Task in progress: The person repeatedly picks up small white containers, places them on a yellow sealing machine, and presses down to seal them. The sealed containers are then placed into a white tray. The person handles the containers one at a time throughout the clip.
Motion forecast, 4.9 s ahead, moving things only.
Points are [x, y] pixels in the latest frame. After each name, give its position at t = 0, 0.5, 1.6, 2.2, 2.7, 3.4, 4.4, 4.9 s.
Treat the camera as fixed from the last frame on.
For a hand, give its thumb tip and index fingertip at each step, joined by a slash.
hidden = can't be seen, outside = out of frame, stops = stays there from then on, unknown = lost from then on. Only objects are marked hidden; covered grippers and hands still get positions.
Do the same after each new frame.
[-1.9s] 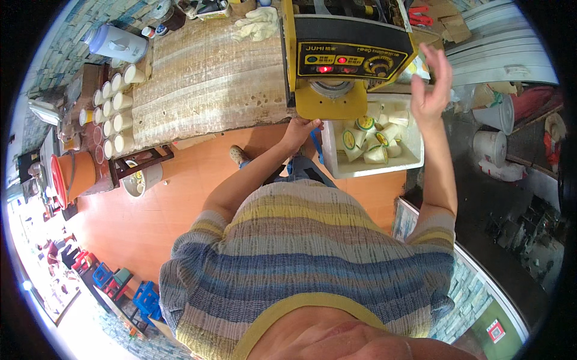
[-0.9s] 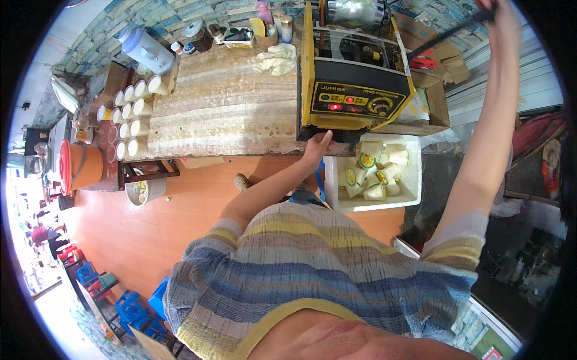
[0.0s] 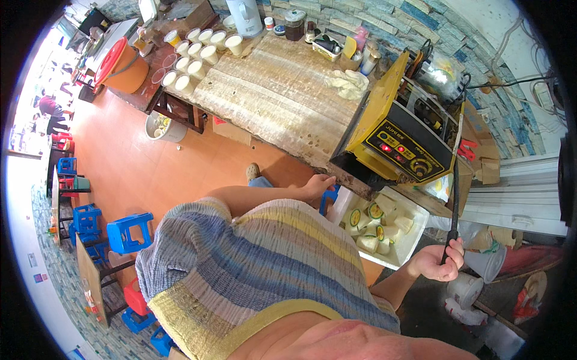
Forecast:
black sealing machine lever: [455, 209] [501, 156] hidden hidden [499, 113] stops
yellow sliding cup tray: [374, 166] [375, 166] [366, 182] [370, 194] [361, 186] stops
plastic cup of white drink: hidden hidden [370, 169] [382, 197] [387, 241] hidden hidden hidden
plastic cup of white drink: [234, 44] [234, 44] [234, 44] [234, 44] [234, 44] [234, 44] [250, 75] [370, 177]
left hand: [335, 177]/[334, 185] [356, 171]/[359, 170] [337, 204]/[346, 196] [349, 164]/[359, 175] [287, 155]/[294, 157] [229, 148]/[236, 146] [260, 157]/[266, 157] [304, 184]/[309, 186]
right hand: [450, 267]/[448, 259] [546, 166]/[538, 164] [396, 194]/[412, 184] [381, 202]/[404, 197] [376, 247]/[381, 248] [240, 52]/[250, 39] [253, 94]/[257, 55] [362, 191]/[389, 159]

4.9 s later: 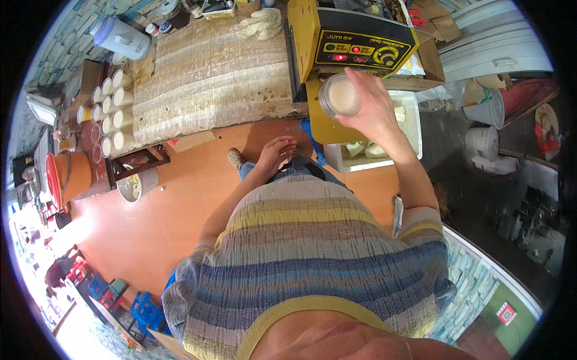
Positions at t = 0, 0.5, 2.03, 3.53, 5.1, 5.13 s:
black sealing machine lever: outside outside outside outside [441, 74] [439, 72]
yellow sliding cup tray: [335, 120] [335, 120] [340, 82] stops
left hand: [285, 140]/[291, 138] [309, 152]/[312, 152] [324, 95]/[327, 98] [293, 122]/[295, 121] [318, 127]/[316, 123] [319, 127]/[317, 123]

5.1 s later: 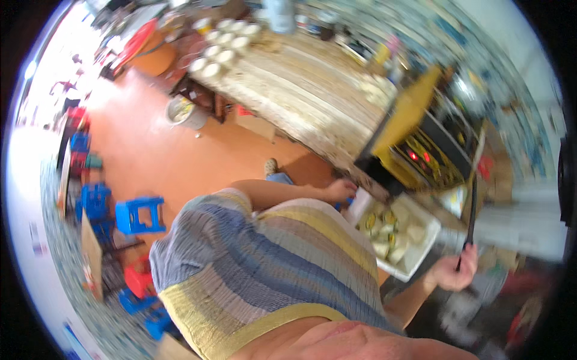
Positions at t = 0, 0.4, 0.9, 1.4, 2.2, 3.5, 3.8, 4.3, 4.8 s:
black sealing machine lever: [472, 216] [476, 214] [516, 171] hidden hidden [497, 149] stops
yellow sliding cup tray: [399, 171] [399, 171] [402, 172] [401, 172] [380, 197] [378, 188] stops
left hand: [356, 196]/[357, 193] [357, 191]/[358, 189] [374, 187]/[374, 187] [386, 175]/[391, 171] [346, 215]/[359, 211] [300, 152]/[305, 154] [260, 142]/[266, 142] [229, 146]/[233, 145] [250, 139]/[256, 139]
right hand: [464, 274]/[462, 263] [466, 278]/[464, 262] [557, 211]/[549, 206] unknown

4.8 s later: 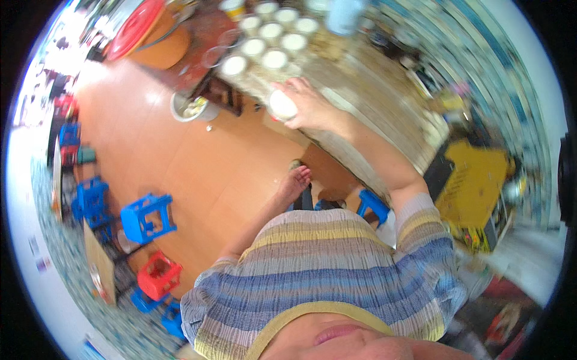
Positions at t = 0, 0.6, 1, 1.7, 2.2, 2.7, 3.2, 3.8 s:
yellow sliding cup tray: [434, 247] [434, 247] [434, 247] [432, 246] [446, 232] [446, 227] [443, 223] [444, 220]
plastic cup of white drink: [283, 104] [443, 243] [439, 235] [436, 233] [438, 213] hidden hidden hidden
sealing film roller with knob: [516, 191] [516, 191] [516, 191] [516, 191] [516, 191] [516, 191] [505, 158] [511, 173]
left hand: [298, 169]/[304, 168] [378, 209]/[381, 211] [389, 234]/[389, 233] [397, 248]/[396, 244] [416, 225]/[416, 225] [423, 214]/[422, 216] [427, 210]/[425, 210] [402, 215]/[398, 215]
right hand: [288, 123]/[276, 85] [428, 249]/[453, 229] [427, 238]/[450, 226] [425, 234]/[451, 230] [490, 254]/[504, 255] [537, 196]/[547, 192] [511, 128]/[508, 132] [512, 143]/[520, 137]

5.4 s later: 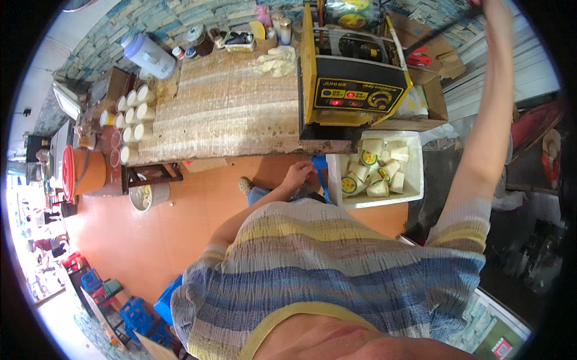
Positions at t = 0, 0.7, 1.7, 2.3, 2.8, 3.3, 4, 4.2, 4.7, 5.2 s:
black sealing machine lever: [439, 31] [428, 114] [423, 19] [420, 0] stops
yellow sliding cup tray: [341, 120] [341, 120] [344, 123] [336, 139] [336, 159] [331, 151] stops
plastic cup of white drink: hidden hidden hidden [338, 120] [334, 136] [387, 163] hidden hidden hidden hidden
left hand: [310, 166]/[313, 164] [304, 168]/[308, 167] [330, 133]/[329, 121] [328, 168]/[331, 152] [319, 142]/[336, 145] [269, 160]/[279, 158] [229, 176]/[234, 172] [210, 181]/[215, 175] [193, 209]/[195, 203] [205, 190]/[208, 184]
right hand: outside [461, 184]/[448, 174] outside [385, 118]/[401, 99] [328, 143]/[343, 125] [398, 164]/[393, 166] [327, 103]/[330, 91] [175, 128]/[168, 118] [153, 139]/[137, 130] [161, 144]/[141, 130]

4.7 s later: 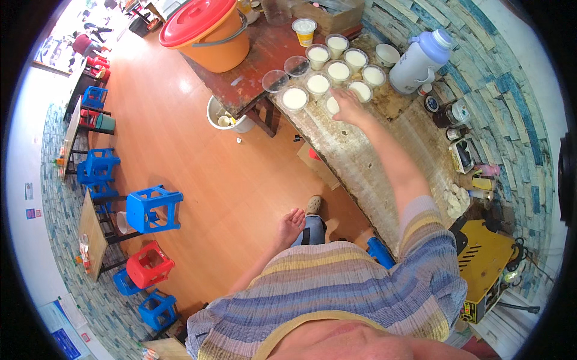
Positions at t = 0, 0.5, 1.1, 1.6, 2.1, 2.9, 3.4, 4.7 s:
yellow sliding cup tray: [429, 309] [429, 309] [429, 309] [429, 309] [425, 308] [433, 295] [439, 285] [436, 278]
plastic cup of white drink: [336, 105] [368, 152] [443, 306] [433, 298] [431, 296] [437, 280] hidden hidden
sealing film roller with knob: [514, 268] [514, 268] [514, 268] [514, 268] [514, 268] [514, 268] [514, 268] [507, 244]
left hand: [291, 212]/[298, 208] [326, 219]/[332, 217] [381, 261]/[383, 262] [385, 275]/[386, 274] [392, 305]/[392, 302] [413, 290]/[412, 291] [431, 277]/[428, 277] [403, 280]/[400, 281]
right hand: [334, 118]/[330, 88] [368, 170]/[370, 132] [432, 311]/[457, 297] [424, 301]/[445, 293] [421, 296]/[445, 294] [479, 323]/[486, 323] [532, 265]/[540, 261] [522, 219]/[522, 211]

